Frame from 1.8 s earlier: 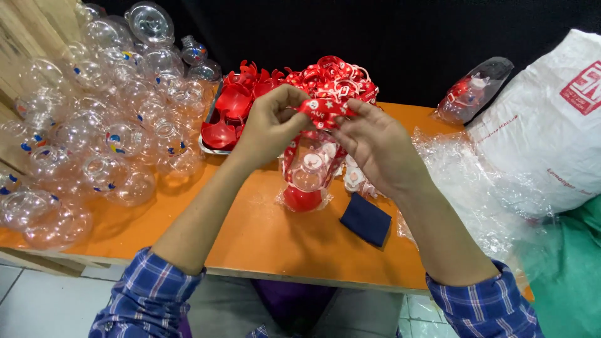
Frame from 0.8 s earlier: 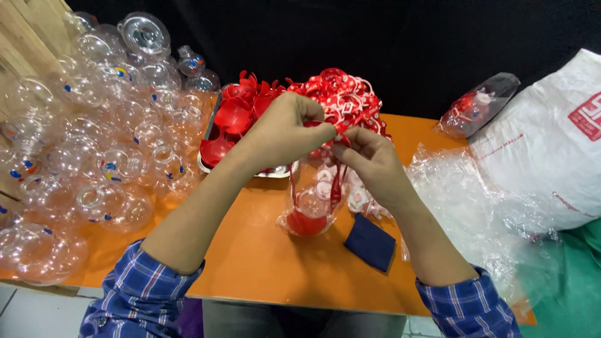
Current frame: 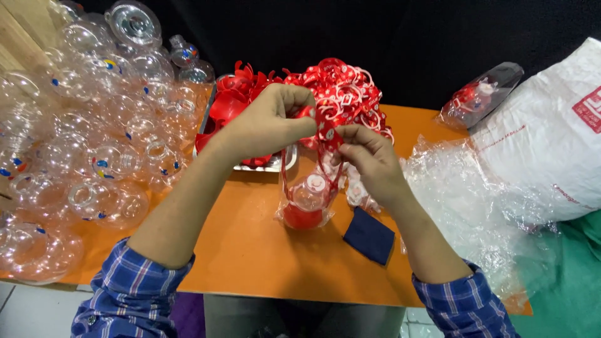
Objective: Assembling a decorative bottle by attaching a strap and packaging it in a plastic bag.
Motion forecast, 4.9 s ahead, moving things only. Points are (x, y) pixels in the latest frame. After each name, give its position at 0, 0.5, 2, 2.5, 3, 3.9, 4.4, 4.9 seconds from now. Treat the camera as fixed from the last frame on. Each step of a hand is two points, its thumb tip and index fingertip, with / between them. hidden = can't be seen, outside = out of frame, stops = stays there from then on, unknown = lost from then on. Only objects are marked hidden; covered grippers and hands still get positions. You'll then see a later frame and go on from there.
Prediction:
red patterned strap: (326, 137) (324, 126) (322, 124) (328, 133) (335, 137) (351, 162) (326, 144) (321, 146)
left hand: (310, 129)/(321, 129) (317, 127)/(328, 114) (312, 158)/(314, 132) (336, 174)/(342, 165) (328, 167)/(322, 156) (324, 175)/(345, 164) (323, 164)/(330, 120) (311, 152)/(325, 132)
right hand: (343, 146)/(332, 134) (323, 163)/(325, 158) (314, 121)/(301, 120) (332, 113)/(315, 112) (344, 123)/(329, 110) (369, 161)/(382, 170) (332, 129)/(327, 138) (323, 156)/(320, 144)

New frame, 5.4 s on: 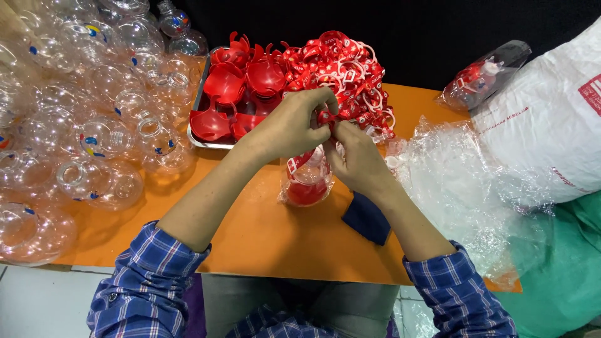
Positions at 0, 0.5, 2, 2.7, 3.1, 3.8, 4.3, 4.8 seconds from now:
red patterned strap: (325, 127) (324, 138) (313, 145) (300, 159) (296, 154) (286, 154) (297, 155) (314, 163)
clear plastic bag: (309, 170) (309, 170) (308, 166) (307, 163) (300, 171) (280, 167) (295, 161) (304, 164)
left hand: (323, 131)/(332, 118) (309, 138)/(317, 129) (293, 157)/(293, 151) (289, 155)/(283, 130) (290, 149)/(293, 130) (286, 149)/(285, 131) (306, 170)/(289, 154) (285, 169)/(282, 161)
right hand: (323, 142)/(326, 144) (331, 138)/(325, 131) (327, 147)/(318, 143) (328, 148)/(315, 148) (289, 168)/(299, 144) (292, 184)/(292, 152) (321, 171)/(304, 146) (331, 167)/(309, 142)

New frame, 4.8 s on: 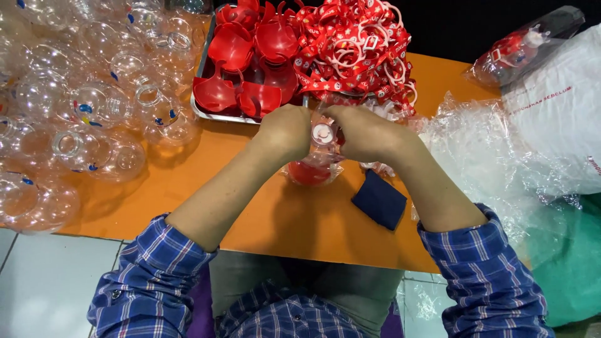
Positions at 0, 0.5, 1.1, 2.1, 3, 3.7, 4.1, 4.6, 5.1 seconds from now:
clear bottle with red base and white cap: (315, 156) (315, 156) (315, 156) (315, 156) (315, 156) (337, 157) (480, 71) (483, 50) (484, 41)
red patterned strap: (329, 143) (319, 148) (298, 147) (298, 147) (298, 147) (322, 147) (481, 51) (481, 36) (480, 29)
clear plastic bag: (318, 145) (316, 143) (316, 144) (320, 142) (316, 145) (342, 137) (497, 46) (493, 31) (491, 23)
left hand: (296, 147)/(293, 137) (293, 138)/(293, 132) (284, 125)/(276, 132) (292, 123)/(303, 116) (272, 139)/(271, 110) (325, 192)/(315, 133) (461, 107)/(452, 62) (464, 77)/(458, 52) (468, 66)/(456, 44)
right hand: (347, 148)/(324, 118) (332, 167)/(323, 121) (352, 147)/(349, 138) (351, 127)/(350, 119) (360, 142)/(375, 124) (337, 186)/(349, 157) (463, 107)/(486, 85) (474, 73)/(487, 63) (469, 69)/(486, 54)

